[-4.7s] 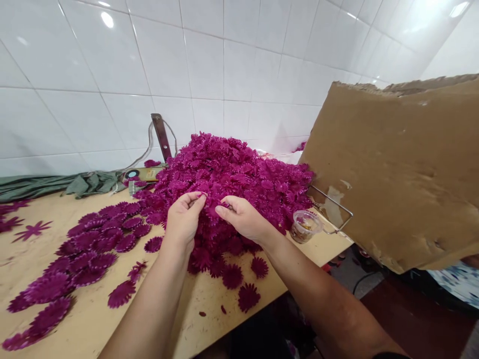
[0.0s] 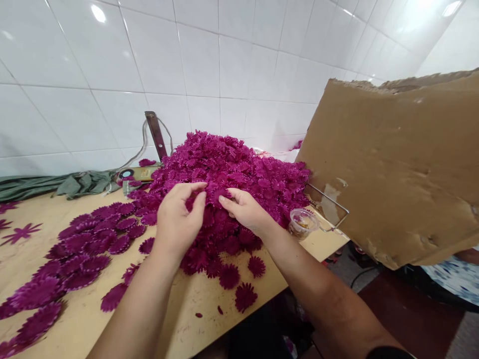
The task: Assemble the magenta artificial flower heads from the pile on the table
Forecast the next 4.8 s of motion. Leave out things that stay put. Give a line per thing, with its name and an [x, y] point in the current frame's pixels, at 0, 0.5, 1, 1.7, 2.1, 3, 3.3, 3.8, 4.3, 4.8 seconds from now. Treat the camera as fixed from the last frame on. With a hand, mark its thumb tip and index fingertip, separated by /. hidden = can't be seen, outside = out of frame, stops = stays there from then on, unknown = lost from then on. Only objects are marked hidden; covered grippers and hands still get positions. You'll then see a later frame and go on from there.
small stack of magenta petals: [225, 197] [216, 200] [237, 200] [228, 207] [216, 202] [225, 207] [221, 209] [243, 202] [218, 201] [208, 201]
left hand: [204, 194]/[207, 185] [225, 200]/[218, 197] [177, 196]/[176, 185] [190, 191]/[188, 193] [216, 202]/[215, 203] [228, 208]/[226, 205] [221, 207]/[222, 210] [171, 180]/[168, 184] [220, 213]/[212, 200] [212, 197]/[202, 208]
right hand: [216, 199]/[217, 202] [213, 190]/[219, 210] [229, 199]/[231, 206] [219, 203]/[231, 216] [213, 203]/[218, 213] [216, 202]/[232, 213] [217, 206]/[230, 218] [235, 201]/[244, 214] [219, 197]/[221, 206] [198, 215]/[206, 208]

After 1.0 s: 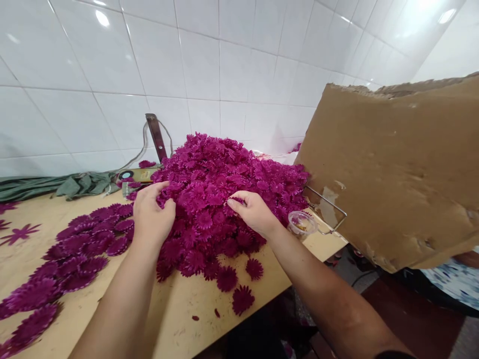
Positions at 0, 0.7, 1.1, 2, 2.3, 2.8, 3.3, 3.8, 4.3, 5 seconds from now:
small stack of magenta petals: [235, 201] [225, 209] [214, 204] [223, 209] [219, 210] [241, 203] [216, 203] [206, 203] [204, 204] [209, 211]
left hand: [175, 197]/[174, 187] [188, 193]/[187, 194] [214, 204]/[213, 204] [226, 210]/[224, 207] [219, 209]/[220, 212] [170, 181]/[166, 185] [218, 214]/[210, 202] [210, 199]/[200, 210] [213, 214]/[202, 206] [209, 215]/[206, 206]
right hand: [227, 201]/[229, 207] [217, 205]/[228, 218] [211, 205]/[216, 215] [214, 204]/[230, 215] [215, 208]/[227, 220] [233, 203]/[241, 216] [217, 198]/[219, 208] [196, 217]/[204, 210] [215, 192]/[213, 196] [210, 203]/[209, 203]

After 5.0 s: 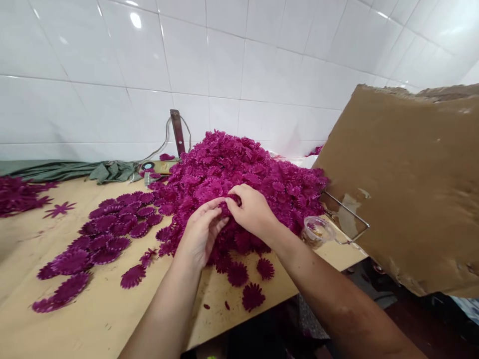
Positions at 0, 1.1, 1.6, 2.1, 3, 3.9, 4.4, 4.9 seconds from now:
small stack of magenta petals: [227, 205] [218, 195] [208, 203] [216, 201] hidden hidden hidden hidden
layered magenta flower head: hidden hidden hidden hidden hidden [144, 201] [131, 198] [219, 189]
left hand: [227, 209]/[225, 200] [220, 193]/[217, 195] [219, 207]/[211, 198] [221, 194]/[217, 196] [221, 191]/[224, 192] [146, 199]/[149, 202] [132, 192]/[135, 195] [216, 187]/[210, 197]
right hand: [228, 199]/[227, 199] [225, 186]/[224, 188] [236, 180]/[235, 177] [207, 208]/[217, 213] [233, 190]/[228, 185] [240, 197]/[234, 198] [238, 202]/[234, 208] [202, 196]/[213, 198]

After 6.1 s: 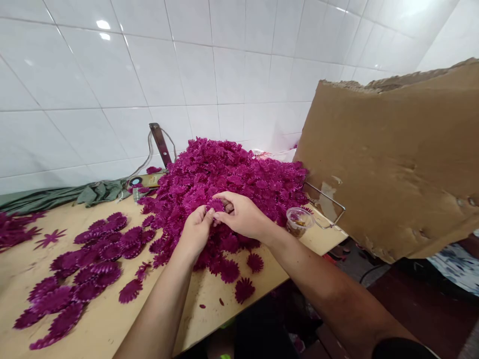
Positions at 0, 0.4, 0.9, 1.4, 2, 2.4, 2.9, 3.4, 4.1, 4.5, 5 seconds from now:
layered magenta flower head: [216, 206] [214, 210] [216, 213] [210, 206] [210, 213] [213, 208] [205, 210] [216, 207] [216, 210] [209, 208] [209, 210]
left hand: [222, 209]/[215, 219] [218, 206]/[213, 214] [222, 214]/[215, 210] [212, 199]/[202, 214] [215, 210]/[208, 219] [214, 200]/[211, 214] [208, 203]/[207, 213] [225, 209]/[220, 212] [223, 210]/[217, 213] [210, 200]/[216, 212] [213, 206]/[211, 214]
right hand: [215, 214]/[210, 200] [216, 209]/[212, 208] [239, 183]/[232, 166] [212, 214]/[208, 198] [237, 170]/[238, 172] [208, 212]/[209, 210] [227, 183]/[234, 164] [226, 182]/[221, 181] [232, 180]/[228, 180] [208, 210]/[203, 208] [219, 191]/[216, 181]

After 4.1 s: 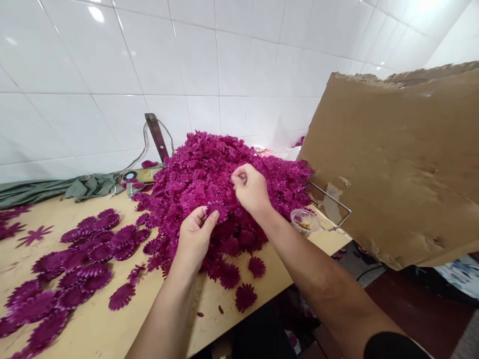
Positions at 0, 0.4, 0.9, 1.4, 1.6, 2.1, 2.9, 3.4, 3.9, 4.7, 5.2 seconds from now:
layered magenta flower head: [217, 211] [210, 209] [209, 211] [210, 213] [208, 214] [213, 210] [211, 212] [205, 212] [212, 218] [214, 219] [208, 218]
left hand: [225, 213]/[218, 215] [211, 201]/[216, 213] [215, 207]/[212, 215] [220, 214]/[218, 214] [217, 214]/[215, 216] [216, 212]/[215, 220] [210, 205]/[213, 221] [211, 208]/[209, 217] [218, 217]/[214, 226] [219, 217]/[213, 226] [209, 214]/[206, 224]
right hand: [235, 179]/[230, 178] [208, 212]/[203, 209] [221, 190]/[218, 180] [232, 182]/[228, 184] [237, 174]/[237, 165] [218, 199]/[219, 201] [209, 213]/[203, 213] [223, 193]/[221, 182] [234, 185]/[231, 185] [224, 194]/[222, 196] [202, 226]/[200, 217]

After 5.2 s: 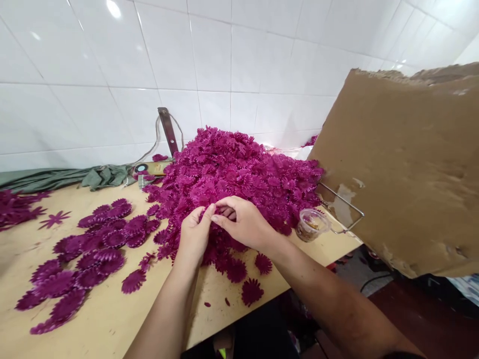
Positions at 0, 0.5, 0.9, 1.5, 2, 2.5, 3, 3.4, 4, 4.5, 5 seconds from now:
layered magenta flower head: [219, 211] [215, 208] [215, 212] [215, 215] [212, 214] [212, 212] [216, 215] [217, 215] [216, 213] [215, 208] [196, 199]
left hand: [220, 207]/[215, 218] [220, 209]/[213, 220] [216, 207]/[217, 219] [221, 212]/[215, 226] [214, 212]/[215, 215] [213, 214]/[216, 215] [219, 216]/[220, 221] [220, 216]/[220, 223] [218, 215]/[219, 216] [218, 214]/[218, 213] [195, 200]/[191, 205]
right hand: [212, 219]/[210, 210] [247, 175]/[246, 162] [216, 211]/[220, 211] [211, 221]/[213, 219] [248, 173]/[249, 173] [223, 197]/[231, 189] [245, 162]/[251, 178] [247, 169]/[252, 178] [228, 170]/[240, 176] [206, 185]/[227, 199] [201, 193]/[225, 208]

